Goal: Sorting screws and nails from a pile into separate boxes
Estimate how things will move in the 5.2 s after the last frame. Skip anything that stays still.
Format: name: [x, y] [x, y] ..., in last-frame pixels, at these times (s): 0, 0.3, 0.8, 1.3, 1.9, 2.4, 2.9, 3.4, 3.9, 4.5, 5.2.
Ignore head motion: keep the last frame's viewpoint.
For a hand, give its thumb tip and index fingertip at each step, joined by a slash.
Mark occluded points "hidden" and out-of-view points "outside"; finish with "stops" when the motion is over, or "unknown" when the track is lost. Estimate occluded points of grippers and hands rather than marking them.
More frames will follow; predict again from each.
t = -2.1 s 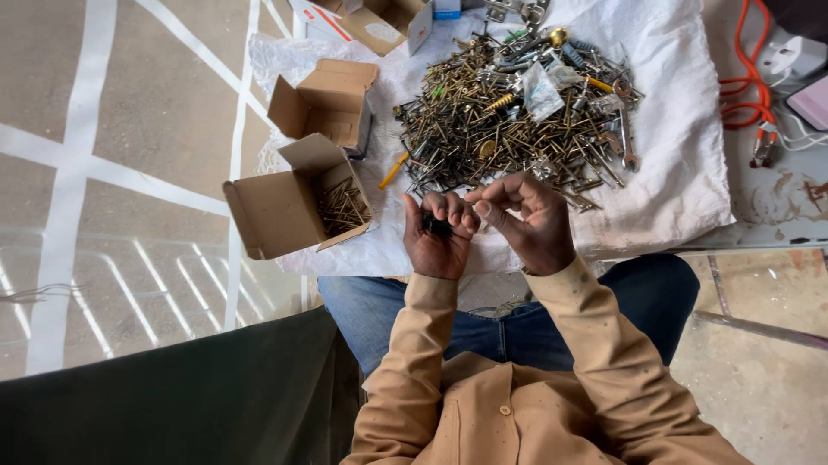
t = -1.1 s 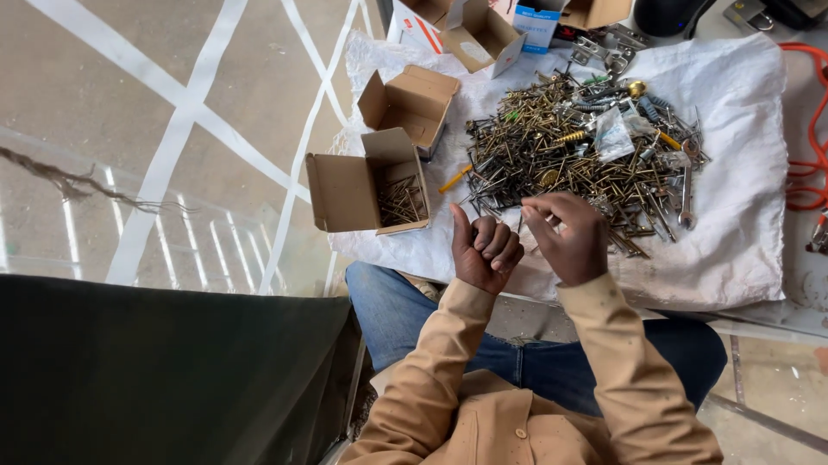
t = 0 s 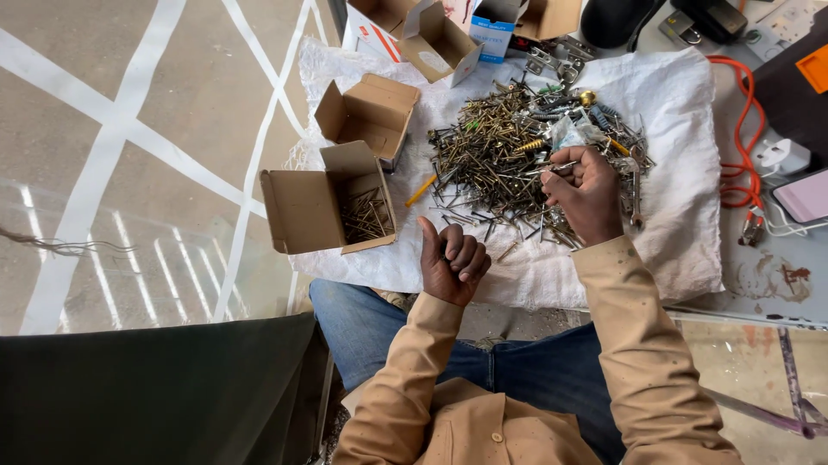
bunch of black screws: [444, 251] hidden hidden hidden [458, 248] hidden hidden hidden [454, 244] stops
dark metal screw: [560, 167] [566, 186] [565, 188] [529, 215] hidden hidden hidden hidden hidden hidden hidden
left hand: [418, 221]/[446, 260] [419, 235]/[451, 259] [457, 232]/[458, 246] [439, 222]/[463, 241] [488, 233]/[491, 229] [434, 220]/[465, 252] [438, 216]/[460, 252] [439, 216]/[461, 251] [429, 216]/[457, 254] [429, 216]/[462, 251] [434, 214]/[462, 244]
right hand: [548, 173]/[554, 162] [556, 188]/[558, 181] [573, 183]/[570, 176] [543, 208]/[533, 209] [492, 246]/[493, 242] [520, 221]/[520, 221] [530, 211]/[533, 201] [542, 207]/[543, 208] [517, 242]/[514, 228] [491, 242]/[491, 238] [468, 252]/[469, 252]

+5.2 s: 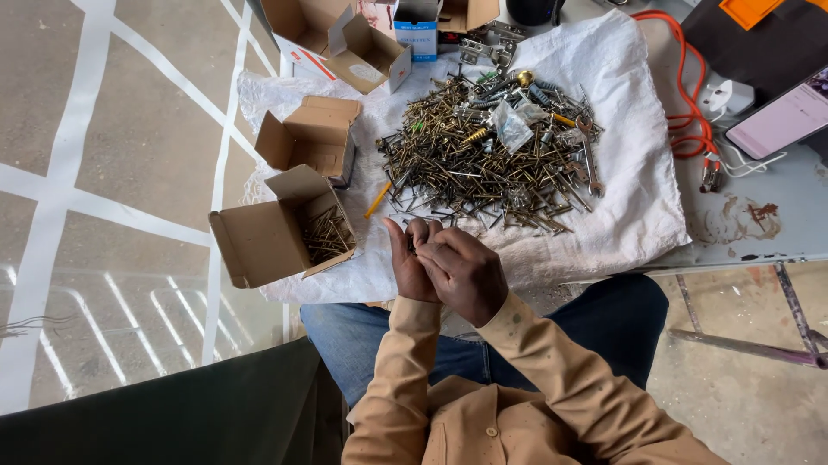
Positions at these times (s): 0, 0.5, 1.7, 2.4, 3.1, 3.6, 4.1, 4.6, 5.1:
left hand: [385, 221]/[418, 245] [381, 224]/[413, 257] [379, 223]/[417, 251] [376, 226]/[414, 248] [373, 230]/[411, 261] [374, 227]/[411, 259] [379, 221]/[418, 243] [373, 230]/[411, 259] [373, 228]/[410, 260]
right hand: [418, 253]/[420, 252] [483, 207]/[480, 203] [477, 214]/[477, 203] [446, 251]/[433, 237] [492, 223]/[493, 220] [496, 213]/[494, 209] [431, 248]/[430, 246] [459, 216]/[454, 216] [452, 223]/[451, 213]

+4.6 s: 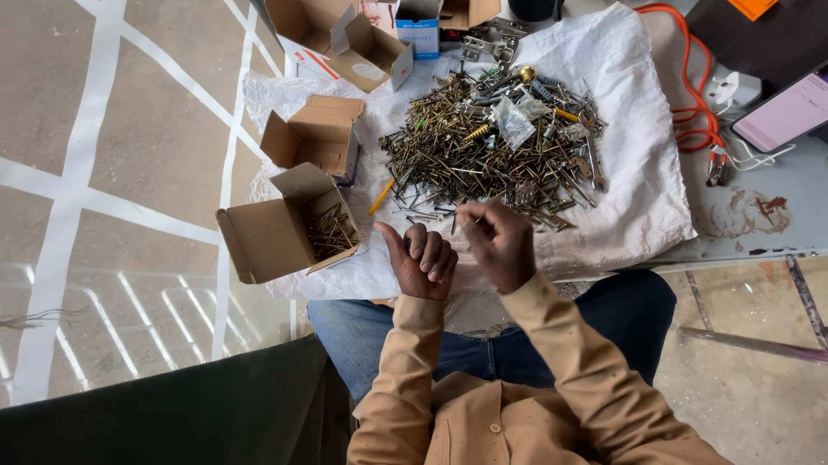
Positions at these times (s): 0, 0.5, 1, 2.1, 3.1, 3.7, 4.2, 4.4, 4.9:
short black screw: hidden hidden hidden hidden hidden hidden [491, 205] [482, 209] [431, 246]
left hand: [376, 228]/[414, 257] [376, 226]/[413, 257] [376, 226]/[414, 257] [382, 221]/[418, 245] [379, 227]/[417, 260] [380, 226]/[416, 260] [382, 224]/[417, 257] [382, 225]/[419, 254] [376, 224]/[422, 238]
right hand: [461, 214]/[457, 214] [455, 221]/[454, 211] [465, 222]/[465, 217] [421, 263]/[419, 263] [462, 235]/[463, 214] [467, 226]/[468, 220] [489, 203]/[492, 199] [481, 211]/[488, 205] [430, 248]/[435, 245]

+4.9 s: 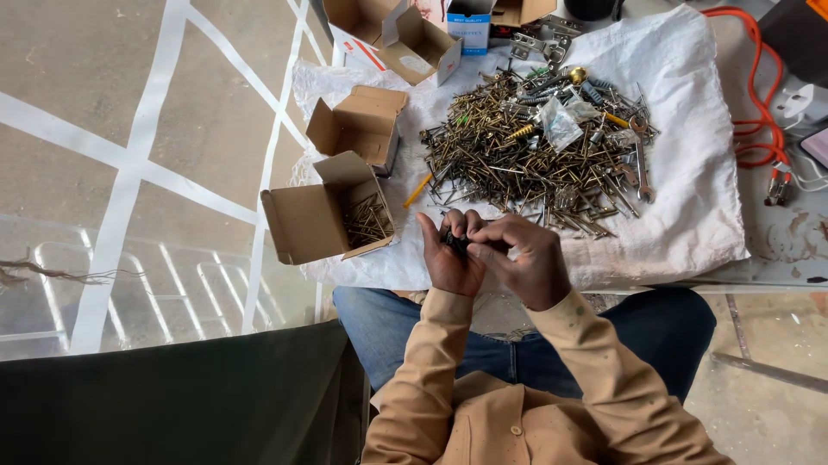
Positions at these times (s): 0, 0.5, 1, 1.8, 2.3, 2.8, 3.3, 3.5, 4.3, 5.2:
short black screw: hidden hidden hidden [500, 213] [541, 220] hidden hidden hidden hidden hidden
left hand: [413, 215]/[458, 233] [415, 216]/[458, 233] [415, 220]/[451, 248] [416, 219]/[454, 248] [417, 216]/[452, 246] [420, 213]/[456, 239] [417, 217]/[451, 250] [418, 218]/[453, 250] [419, 216]/[455, 244] [421, 216]/[457, 239]
right hand: [467, 243]/[473, 240] [471, 239]/[475, 238] [523, 204]/[525, 208] [505, 218]/[506, 215] [520, 219]/[524, 214] [456, 257]/[457, 252] [499, 204]/[506, 197] [512, 204]/[519, 196] [534, 219]/[536, 208] [454, 252]/[456, 249]

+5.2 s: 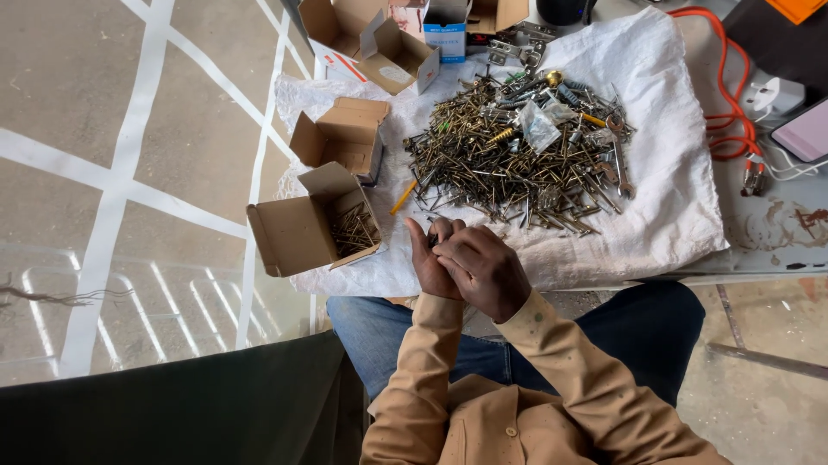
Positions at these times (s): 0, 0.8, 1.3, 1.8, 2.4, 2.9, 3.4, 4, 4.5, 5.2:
bunch of black screws: [432, 240] [433, 244] [437, 243] [439, 245] [441, 229] [445, 218] [465, 215] [328, 106] [365, 156] [365, 156]
left hand: [406, 221]/[442, 242] [400, 224]/[435, 253] [406, 225]/[439, 256] [404, 227]/[443, 243] [400, 228]/[449, 216] [407, 226]/[452, 199] [419, 223]/[445, 190] [425, 216]/[457, 186] [430, 214]/[463, 186] [459, 222]/[477, 237]
right hand: [438, 254]/[440, 252] [443, 258]/[448, 262] [440, 258]/[444, 234] [435, 256]/[448, 248] [438, 242]/[455, 239] [443, 233]/[463, 234] [462, 208]/[463, 230] [317, 118]/[340, 117] [344, 141]/[342, 145] [442, 137]/[434, 122]

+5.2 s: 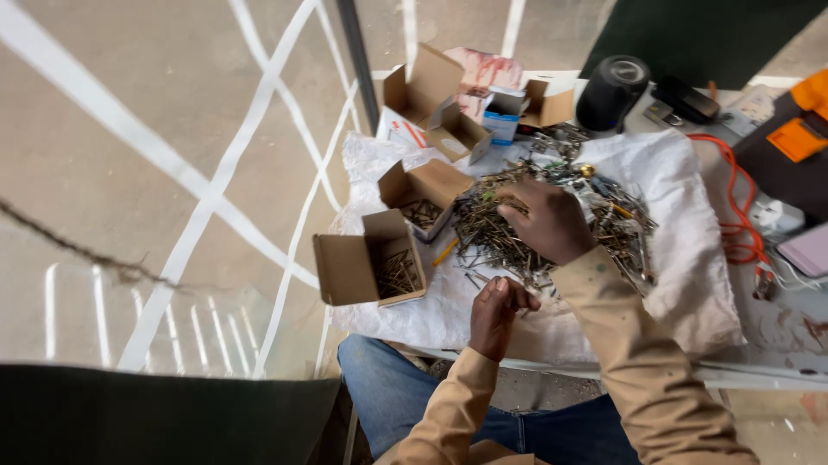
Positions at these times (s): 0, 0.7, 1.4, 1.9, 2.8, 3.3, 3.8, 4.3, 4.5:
long brass screw: hidden hidden hidden hidden hidden hidden [589, 259] [605, 270] [605, 270]
left hand: [502, 282]/[516, 298] [597, 273]/[594, 265] [568, 221]/[557, 203] [549, 309]/[539, 309] [558, 291]/[546, 287] [554, 290]/[546, 290] [557, 290]/[548, 291] stops
right hand: [501, 205]/[496, 191] [652, 262]/[649, 262] [653, 264]/[649, 264] [645, 267]/[643, 268] [648, 269]/[659, 268] [594, 267]/[596, 263] [594, 270]/[601, 259] outside outside

